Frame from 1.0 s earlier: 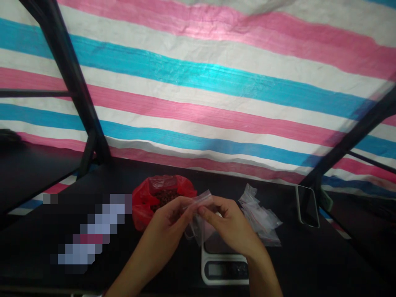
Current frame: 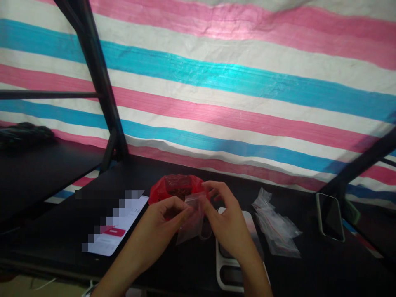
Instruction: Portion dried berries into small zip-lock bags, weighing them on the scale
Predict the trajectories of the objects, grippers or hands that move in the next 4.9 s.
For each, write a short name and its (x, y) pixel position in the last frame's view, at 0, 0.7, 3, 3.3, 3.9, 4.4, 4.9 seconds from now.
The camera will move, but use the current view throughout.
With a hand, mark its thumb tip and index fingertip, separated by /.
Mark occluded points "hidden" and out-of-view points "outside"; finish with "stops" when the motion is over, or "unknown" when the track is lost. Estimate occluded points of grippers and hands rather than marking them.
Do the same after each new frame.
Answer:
small clear zip-lock bag: (191, 219) (171, 220) outside outside outside outside outside
left hand: (196, 207)/(190, 219) (177, 209)/(184, 201) outside outside outside outside outside
right hand: (201, 195)/(199, 188) (184, 207)/(178, 214) (248, 258)/(244, 249) (246, 256)/(243, 246) (245, 246)/(242, 243) (247, 252)/(242, 243) (255, 248)/(241, 242)

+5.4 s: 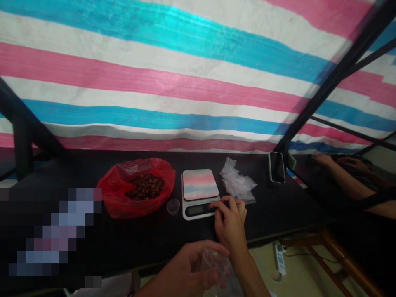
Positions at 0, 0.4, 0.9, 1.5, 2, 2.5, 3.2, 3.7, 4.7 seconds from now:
small clear zip-lock bag: (214, 268) (215, 271) (223, 277) (218, 273) (209, 270) (209, 269) (204, 263) (168, 237) (118, 219)
left hand: (218, 275)/(228, 255) (222, 271)/(230, 257) (231, 284)/(239, 269) (226, 280)/(236, 259) (211, 277)/(225, 253) (213, 283)/(225, 255) (203, 267)/(215, 245) (173, 238)/(174, 210) (127, 214)/(120, 197)
right hand: (221, 209)/(209, 207) (220, 207)/(210, 207) (220, 208)/(209, 207) (220, 210)/(211, 207) (226, 207)/(217, 206) (227, 207)/(217, 206) (226, 209)/(217, 206) (186, 207)/(177, 204) (177, 201)/(177, 195)

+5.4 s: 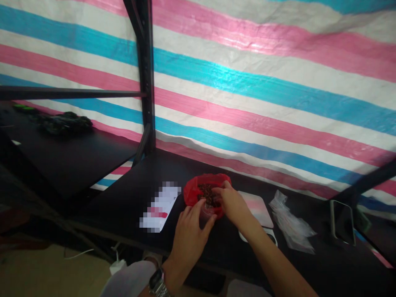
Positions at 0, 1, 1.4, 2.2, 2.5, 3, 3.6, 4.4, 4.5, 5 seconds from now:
small clear zip-lock bag: (205, 214) (205, 212) (200, 207) (203, 206) (200, 206) (200, 205) (202, 205) (202, 201) (199, 201) (193, 198)
small clear plastic cup: (216, 198) (212, 197) (217, 196) (215, 192) (222, 187) (211, 197) (216, 189) (219, 192) (220, 192) (210, 194)
left hand: (209, 213)/(206, 200) (212, 211)/(208, 199) (206, 206)/(200, 194) (210, 205)/(203, 192) (206, 202)/(198, 193) (207, 201)/(200, 194) (208, 203)/(198, 192) (210, 196)/(198, 188) (207, 195)/(195, 189) (201, 191)/(190, 186)
right hand: (221, 198)/(211, 192) (210, 199)/(206, 200) (218, 192)/(215, 191) (217, 196)/(213, 186) (221, 191)/(216, 188) (209, 197)/(207, 195) (219, 188)/(217, 184) (218, 194)/(216, 189) (218, 193)/(216, 189) (205, 192)/(204, 193)

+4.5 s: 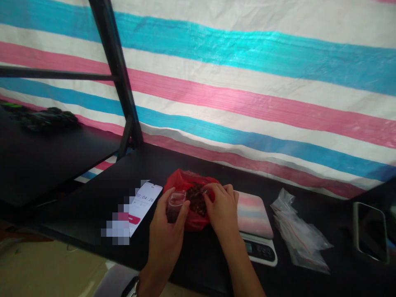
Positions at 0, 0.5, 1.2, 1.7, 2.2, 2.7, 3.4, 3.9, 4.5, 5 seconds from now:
small clear zip-lock bag: (176, 205) (168, 202) (189, 206) (180, 205) (175, 205) (182, 204) (192, 209) (180, 205) (191, 207) (188, 205)
small clear plastic cup: (206, 193) (193, 196) (197, 192) (204, 186) (200, 196) (203, 196) (202, 192) (204, 197) (204, 191) (207, 182)
left hand: (185, 199)/(174, 190) (177, 194)/(169, 187) (198, 204)/(189, 190) (189, 200)/(180, 188) (185, 198)/(176, 189) (192, 200)/(182, 189) (203, 204)/(192, 190) (190, 202)/(180, 190) (200, 204)/(189, 189) (197, 202)/(186, 188)
right hand: (205, 194)/(202, 189) (189, 193)/(187, 194) (201, 197)/(199, 186) (205, 193)/(201, 184) (198, 199)/(198, 191) (205, 189)/(204, 186) (200, 197)/(203, 176) (202, 200)/(202, 187) (206, 189)/(210, 177) (204, 191)/(206, 176)

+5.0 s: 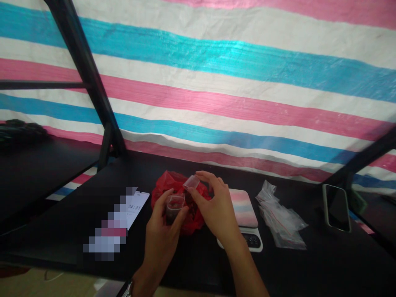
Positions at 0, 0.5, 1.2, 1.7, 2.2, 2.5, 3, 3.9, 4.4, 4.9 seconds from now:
small clear zip-lock bag: (174, 208) (182, 229) (238, 202) (238, 205) (238, 205) (238, 205) (237, 205) (207, 204) (187, 200) (185, 201)
small clear plastic cup: (192, 183) hidden hidden hidden (199, 202) stops
left hand: (183, 204)/(172, 191) (174, 199)/(181, 187) (209, 205)/(208, 198) (213, 209)/(216, 206) (213, 214)/(220, 211) (210, 213)/(218, 211) (188, 199)/(192, 193) (198, 204)/(200, 195) (187, 198)/(193, 202) (187, 195)/(195, 198)
right hand: (189, 192)/(191, 177) (188, 195)/(181, 196) (243, 191)/(242, 185) (271, 188)/(265, 186) (269, 189)/(263, 187) (254, 192)/(249, 191) (245, 192)/(242, 193) (214, 186)/(212, 189) (194, 187)/(187, 188) (188, 190)/(181, 191)

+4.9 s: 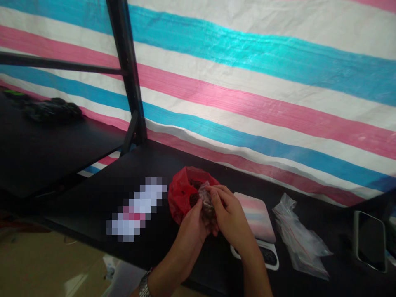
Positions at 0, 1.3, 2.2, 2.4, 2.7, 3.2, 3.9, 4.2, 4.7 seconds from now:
small clear zip-lock bag: (207, 200) (206, 197) (255, 214) (252, 212) (252, 212) (252, 212) (257, 212) (237, 219) (208, 203)
left hand: (208, 195)/(213, 199) (206, 195)/(203, 188) (216, 205)/(217, 197) (221, 210)/(224, 203) (223, 214)/(230, 214) (214, 217)/(224, 219) (220, 217)/(229, 217) (231, 215)/(225, 206) (209, 199)/(213, 194)
right hand: (210, 190)/(200, 189) (216, 190)/(206, 190) (269, 205)/(264, 206) (277, 203)/(269, 199) (285, 203)/(273, 200) (275, 200)/(265, 198) (274, 201)/(270, 205) (254, 198)/(247, 203) (211, 192)/(204, 190)

